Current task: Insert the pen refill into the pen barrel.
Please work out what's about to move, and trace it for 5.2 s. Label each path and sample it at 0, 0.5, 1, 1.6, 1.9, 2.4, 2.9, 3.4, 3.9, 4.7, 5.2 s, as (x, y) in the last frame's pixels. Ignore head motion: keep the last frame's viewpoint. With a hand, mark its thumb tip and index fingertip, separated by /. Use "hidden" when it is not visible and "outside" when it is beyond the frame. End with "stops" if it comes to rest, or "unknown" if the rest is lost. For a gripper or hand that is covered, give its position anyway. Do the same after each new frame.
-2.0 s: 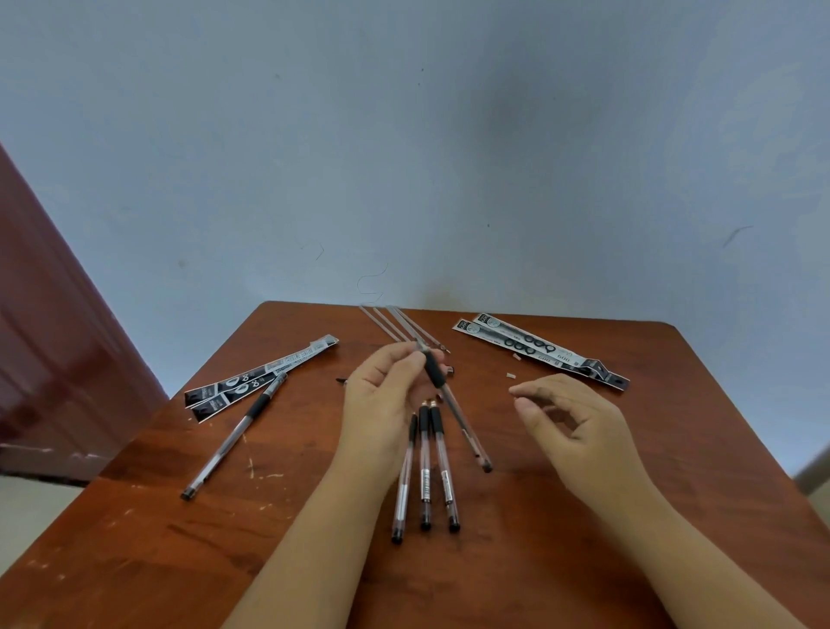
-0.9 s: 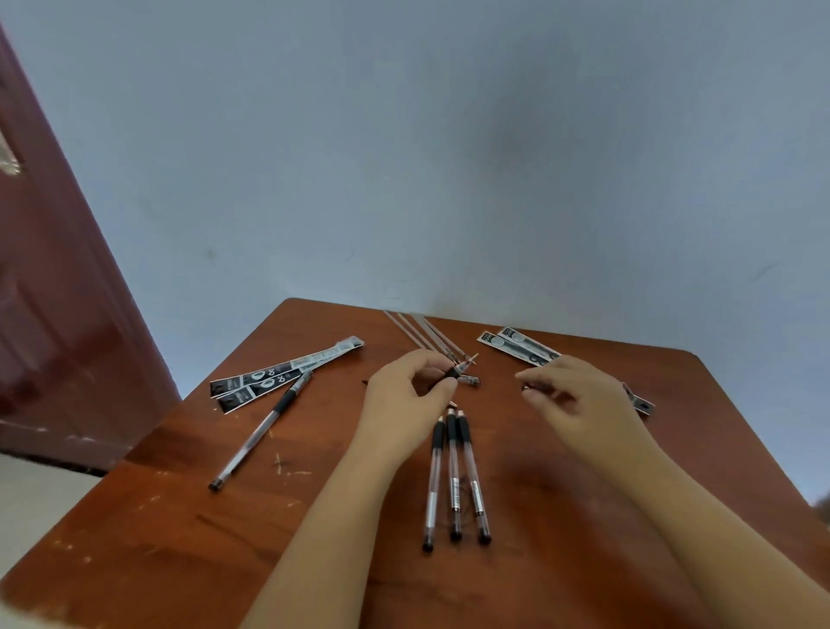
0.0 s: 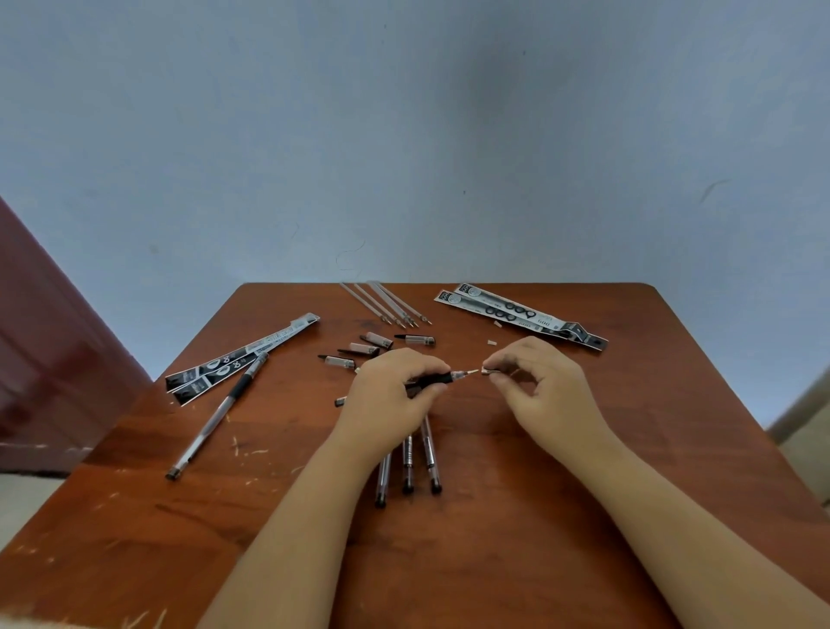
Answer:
clear pen with black grip: (410, 386) (413, 394) (421, 390) (422, 387) (422, 389) (429, 394) (372, 372) (348, 378) (403, 375) (418, 388) (423, 395)
metal pen tip cone: (486, 371) (473, 386) (484, 381) (481, 378) (481, 381) (483, 385) (413, 334) (377, 331) (451, 355) hidden hidden
clear pen cap with black clip: (416, 340) (416, 340) (416, 340) (416, 340) (416, 340) (416, 340) (417, 341) (418, 341) (487, 357) (479, 376) (488, 381)
left hand: (444, 378)/(454, 362) (453, 392)/(462, 370) (461, 390)/(463, 367) (461, 387)/(464, 365) (465, 392)/(468, 373) (473, 397)/(469, 385) (396, 332)/(403, 313) (359, 327)/(368, 316) (429, 354)/(440, 333) (450, 377)/(457, 362) (459, 388)/(463, 372)
right hand: (490, 374)/(479, 368) (477, 384)/(465, 380) (485, 363)/(480, 392) (481, 377)/(464, 368) (478, 374)/(472, 383) (488, 376)/(487, 399) (471, 353)/(458, 351) (415, 332)/(413, 322) (489, 361)/(478, 344) (480, 383)/(468, 374) (483, 381)/(469, 381)

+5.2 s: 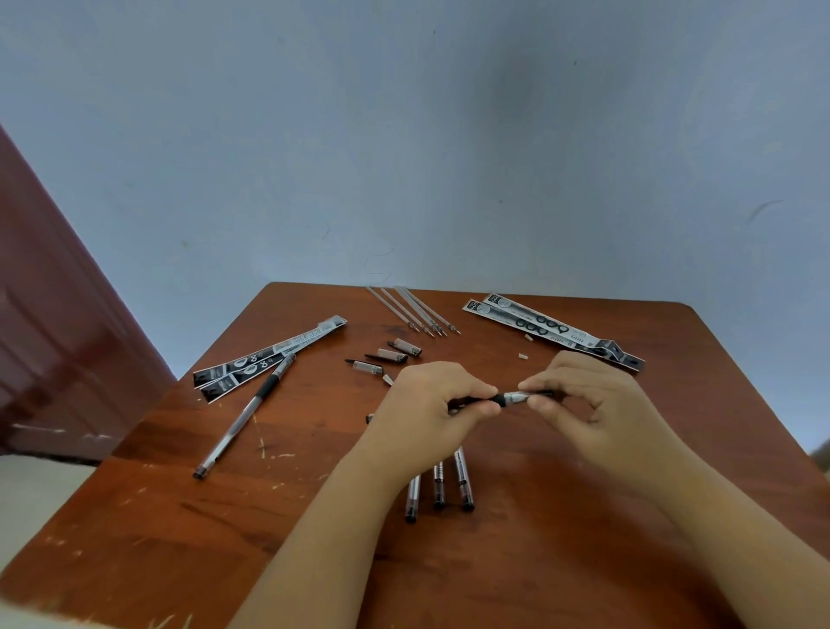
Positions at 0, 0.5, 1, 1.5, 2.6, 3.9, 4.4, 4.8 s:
clear pen with black grip: (451, 406) (332, 408) (265, 407) (266, 420) stops
clear pen cap with black clip: (525, 397) (383, 372) (298, 371) hidden (303, 367) stops
black and white refill packet: (565, 332) (565, 332) (565, 332) (565, 332) (543, 300) (483, 389) (460, 396) (460, 388)
left hand: (497, 402)/(500, 386) (346, 393)/(363, 364) (265, 384)/(274, 390) (356, 357)/(341, 326) (391, 359)/(357, 319) (534, 389)/(540, 361) (505, 392)/(515, 377) (506, 385)/(514, 372)
right hand: (525, 397)/(507, 395) (494, 407)/(492, 358) (483, 420)/(481, 371) (490, 406)/(485, 372) (585, 316)/(570, 316) (567, 371)/(539, 367) (558, 383)/(552, 402) (552, 381)/(539, 379)

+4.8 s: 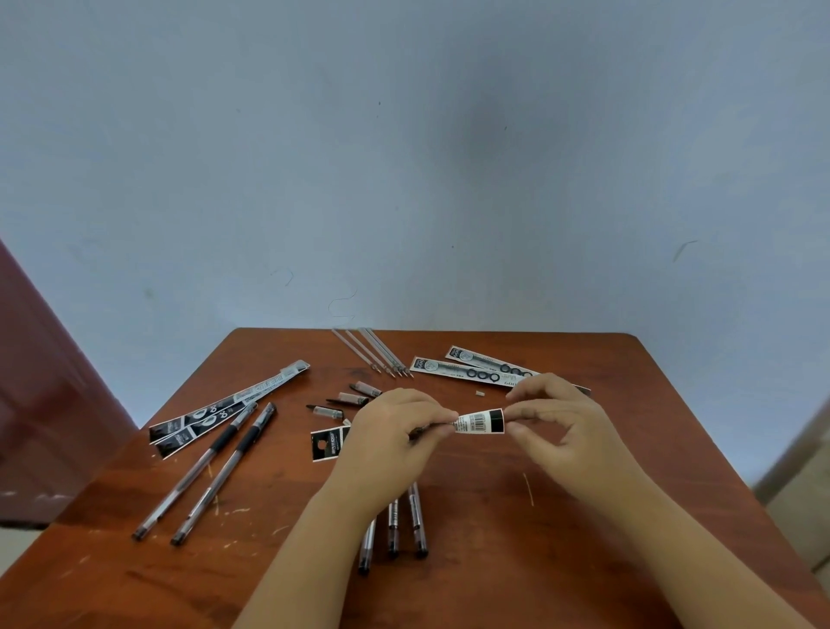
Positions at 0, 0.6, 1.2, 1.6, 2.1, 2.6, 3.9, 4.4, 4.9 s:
black and white refill packet: (409, 432) (392, 422) (230, 488) (231, 393) (242, 387) (237, 392) stops
black ink refill: hidden (495, 414) (428, 412) (429, 407) (364, 395) (434, 402) (363, 427) (312, 413) (316, 407)
tiny refill tip protector: hidden hidden hidden hidden hidden hidden (512, 403) (475, 396) (504, 400)
left hand: (455, 425)/(463, 412) (432, 416)/(442, 396) (256, 437)/(261, 409) (238, 377)/(265, 358) (255, 367)/(274, 355) (430, 423)/(431, 392) (391, 409)/(404, 402) (337, 380)/(343, 372) (335, 376)/(337, 362)
right hand: (498, 420)/(486, 418) (506, 416)/(498, 411) (495, 425)/(496, 424) (492, 425)/(487, 422) (415, 404)/(410, 402) (477, 406)/(473, 414) (515, 417)/(517, 414) (477, 386)/(472, 384) (399, 391)/(395, 385)

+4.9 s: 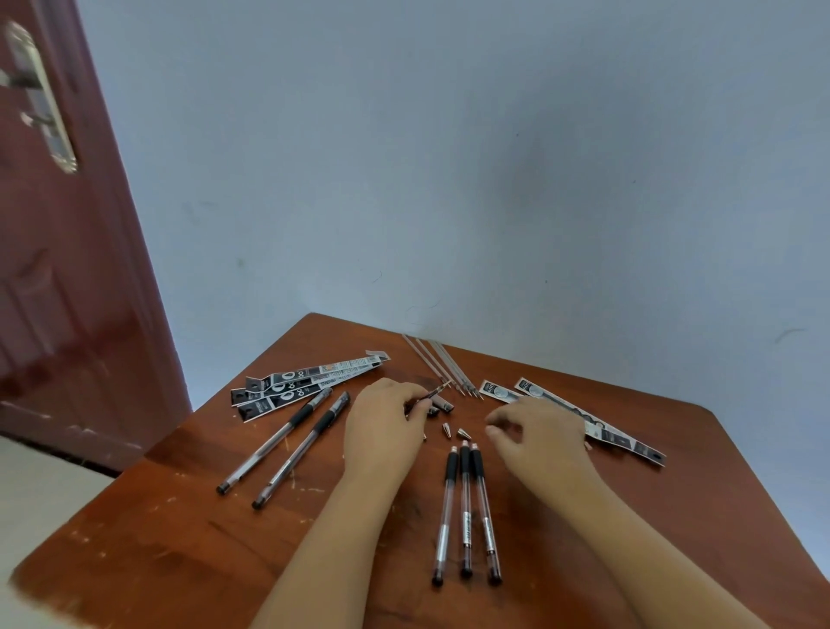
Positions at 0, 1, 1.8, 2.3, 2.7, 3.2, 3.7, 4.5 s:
black ink refill: (399, 407) (408, 401) (455, 400) (461, 402) (483, 419) (494, 427) hidden hidden
clear pen with black grip: (485, 514) (525, 510) (585, 472) (583, 474) (577, 478) (563, 479) (390, 407) (391, 397)
left hand: (425, 382)/(425, 368) (422, 377)/(423, 359) (416, 379)/(421, 375) (418, 380)/(425, 377) (458, 402)/(466, 395) (503, 446)/(509, 428) (368, 344)/(380, 342) (406, 379)/(406, 357)
right hand: (483, 411)/(476, 404) (494, 475)/(487, 456) (556, 464)/(545, 440) (554, 465)/(544, 440) (546, 466)/(535, 442) (533, 472)/(530, 458) (528, 454)/(521, 444) (466, 423)/(455, 412)

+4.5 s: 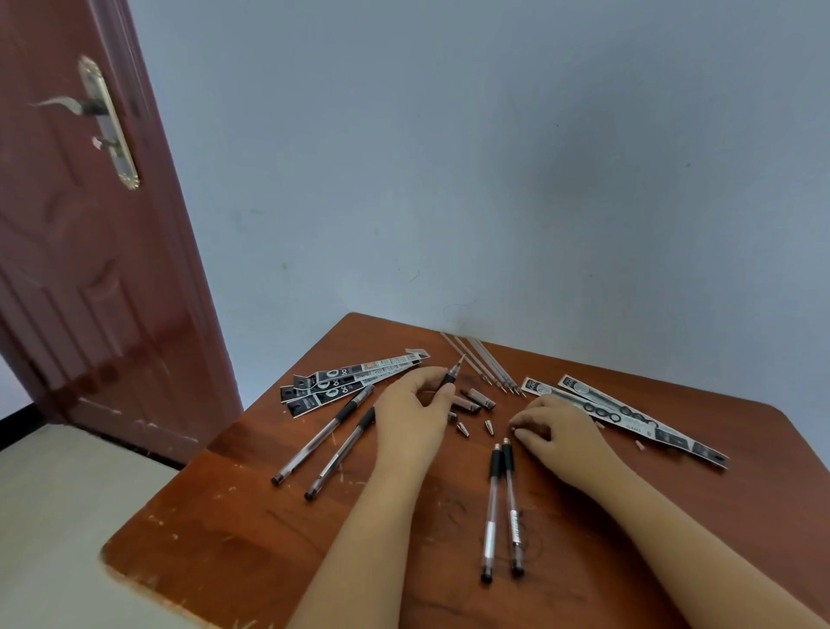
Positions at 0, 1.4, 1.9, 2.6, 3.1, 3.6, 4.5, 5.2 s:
clear pen with black grip: (434, 396) (524, 467) (526, 464) (525, 464) (522, 464) (524, 463) (419, 416) (423, 415)
metal pen tip cone: (511, 429) (582, 476) (586, 471) (587, 471) (583, 475) (586, 468) (466, 380) (476, 390)
clear pen cap with black clip: (480, 398) (480, 398) (480, 398) (480, 398) (480, 398) (480, 398) (480, 398) (497, 392)
left hand: (448, 378)/(448, 356) (556, 476)/(561, 462) (557, 476)/(562, 462) (557, 471)/(563, 456) (557, 488)/(557, 472) (556, 480)/(553, 464) (444, 375)/(444, 357) (451, 386)/(459, 370)
right hand: (510, 421)/(498, 411) (578, 465)/(568, 480) (583, 460)/(566, 466) (579, 471)/(561, 456) (589, 462)/(569, 478) (588, 465)/(568, 471) (550, 428)/(538, 415) (496, 386)/(493, 384)

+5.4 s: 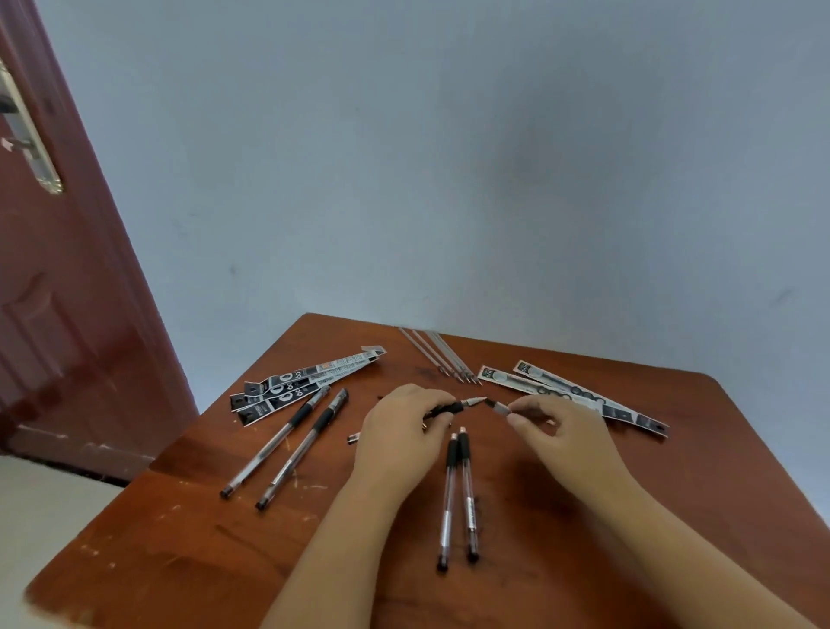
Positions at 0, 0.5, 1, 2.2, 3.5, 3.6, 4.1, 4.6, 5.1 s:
clear pen with black grip: (418, 419) (468, 449) (474, 453) (328, 449) (323, 455) stops
clear pen cap with black clip: (502, 409) (534, 446) (539, 456) (357, 406) stops
black and white refill packet: (560, 397) (560, 397) (560, 397) (560, 397) (566, 398) (572, 395) (556, 412) (592, 510) (592, 458)
left hand: (446, 399)/(455, 378) (494, 441)/(505, 422) (498, 464)/(504, 451) (357, 410)/(342, 409) (431, 461)/(417, 416) (431, 461)/(417, 415) (516, 395)/(498, 367) (617, 442)/(618, 404) (601, 431)/(638, 442)
right hand: (503, 412)/(495, 402) (528, 446)/(518, 436) (525, 461)/(532, 462) (495, 473)/(498, 422) (593, 403)/(585, 406) (610, 411)/(604, 416) (596, 431)/(597, 442) (657, 405)/(673, 378) (656, 439)/(643, 428)

